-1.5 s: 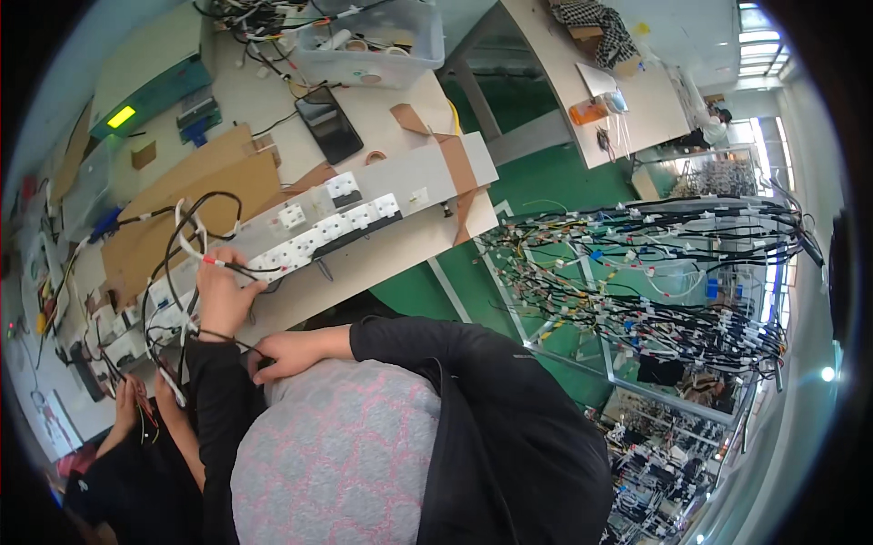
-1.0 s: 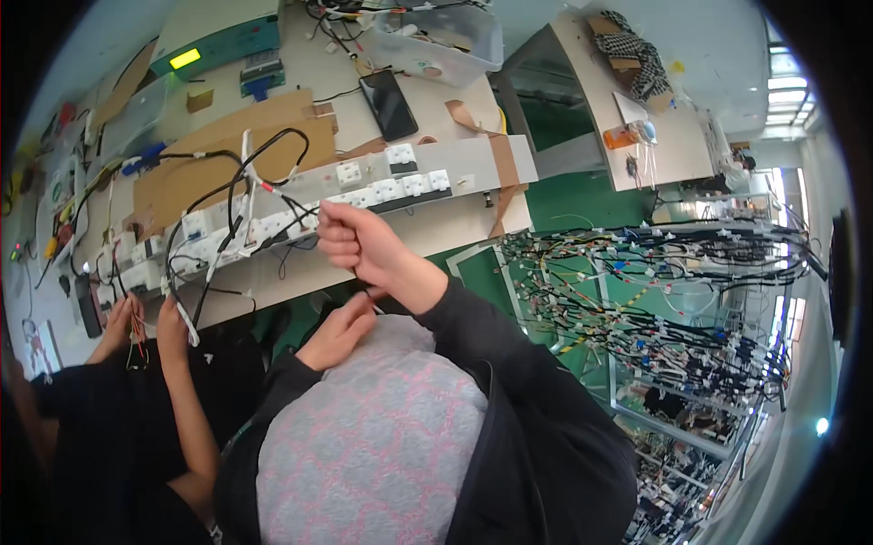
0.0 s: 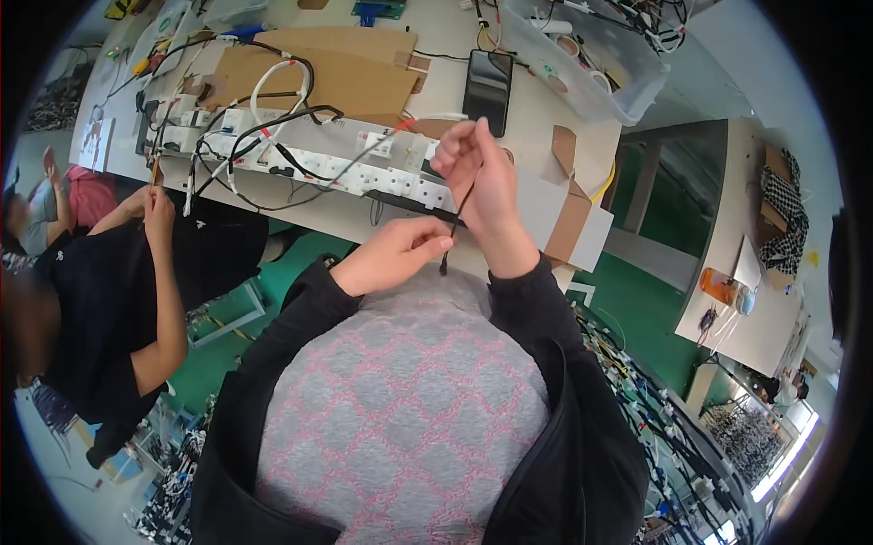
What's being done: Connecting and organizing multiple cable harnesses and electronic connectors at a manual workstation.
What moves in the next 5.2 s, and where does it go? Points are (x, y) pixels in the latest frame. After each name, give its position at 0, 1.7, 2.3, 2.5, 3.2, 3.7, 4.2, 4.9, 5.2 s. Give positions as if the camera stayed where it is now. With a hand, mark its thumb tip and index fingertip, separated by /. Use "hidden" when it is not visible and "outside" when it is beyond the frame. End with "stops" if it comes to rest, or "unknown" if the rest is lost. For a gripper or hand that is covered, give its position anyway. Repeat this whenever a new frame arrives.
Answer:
black and white wire harness: (266, 125) (274, 124) (275, 119) (274, 119) (280, 118) (294, 109) (301, 104) stops
left hand: (445, 234)/(438, 242) (376, 146)/(376, 139) (375, 149)/(382, 143) (375, 147)/(380, 140) (375, 151)/(378, 147) (379, 158)/(389, 147) stops
right hand: (485, 120)/(453, 138) (406, 163)/(415, 155) (388, 168)/(396, 164) (385, 164)/(387, 159) (388, 154)/(390, 145) (394, 148)/(400, 141) stops

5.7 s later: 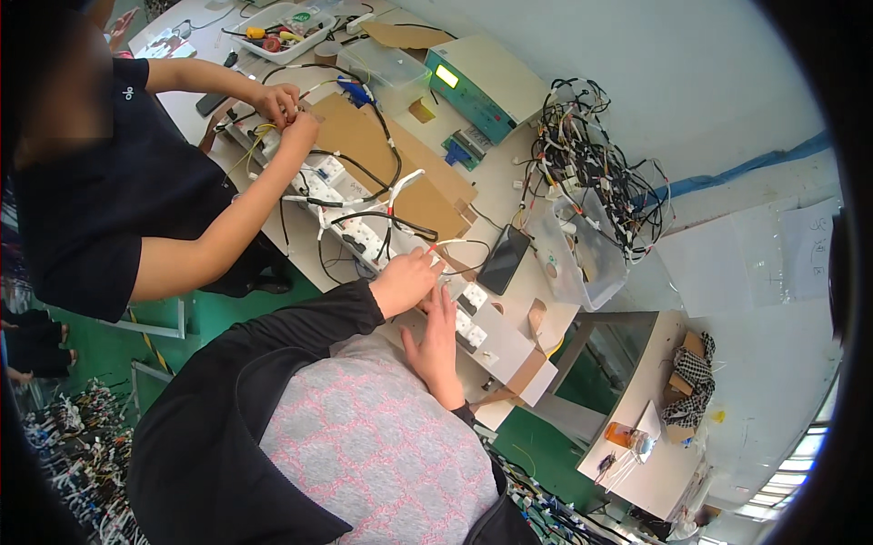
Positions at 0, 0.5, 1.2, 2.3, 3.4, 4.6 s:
black and white wire harness: (391, 195) (387, 196) (393, 202) (407, 211) stops
left hand: (428, 286)/(437, 267) (434, 269)/(435, 265) (436, 272)/(438, 272) (281, 168)/(281, 161) (271, 195)/(283, 184) (269, 203)/(269, 192)
right hand: (409, 327)/(424, 302) (438, 330)/(453, 318) (449, 263)/(449, 262) (455, 272)/(459, 272) (452, 272)/(456, 273) (452, 279)/(454, 280)

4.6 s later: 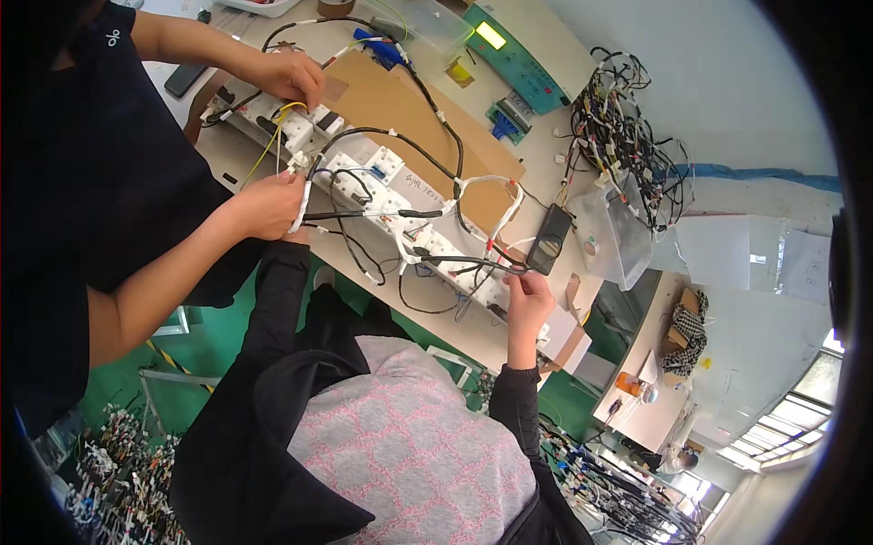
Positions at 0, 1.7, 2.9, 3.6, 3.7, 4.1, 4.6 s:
black and white wire harness: (456, 202) (452, 191) (445, 181) (444, 297) (451, 302) (446, 212) (462, 199)
left hand: (285, 195)/(283, 182) (278, 171)/(280, 175) (301, 230)/(307, 209) (278, 420)/(340, 344) (291, 354)/(335, 309) (293, 241)/(280, 218) (304, 270)/(305, 248)
right hand: (514, 274)/(515, 273) (509, 269)/(512, 269) (552, 334)/(556, 325) (620, 355)/(628, 296) (622, 370)/(622, 341) (530, 260)/(561, 253) (544, 244)/(554, 237)

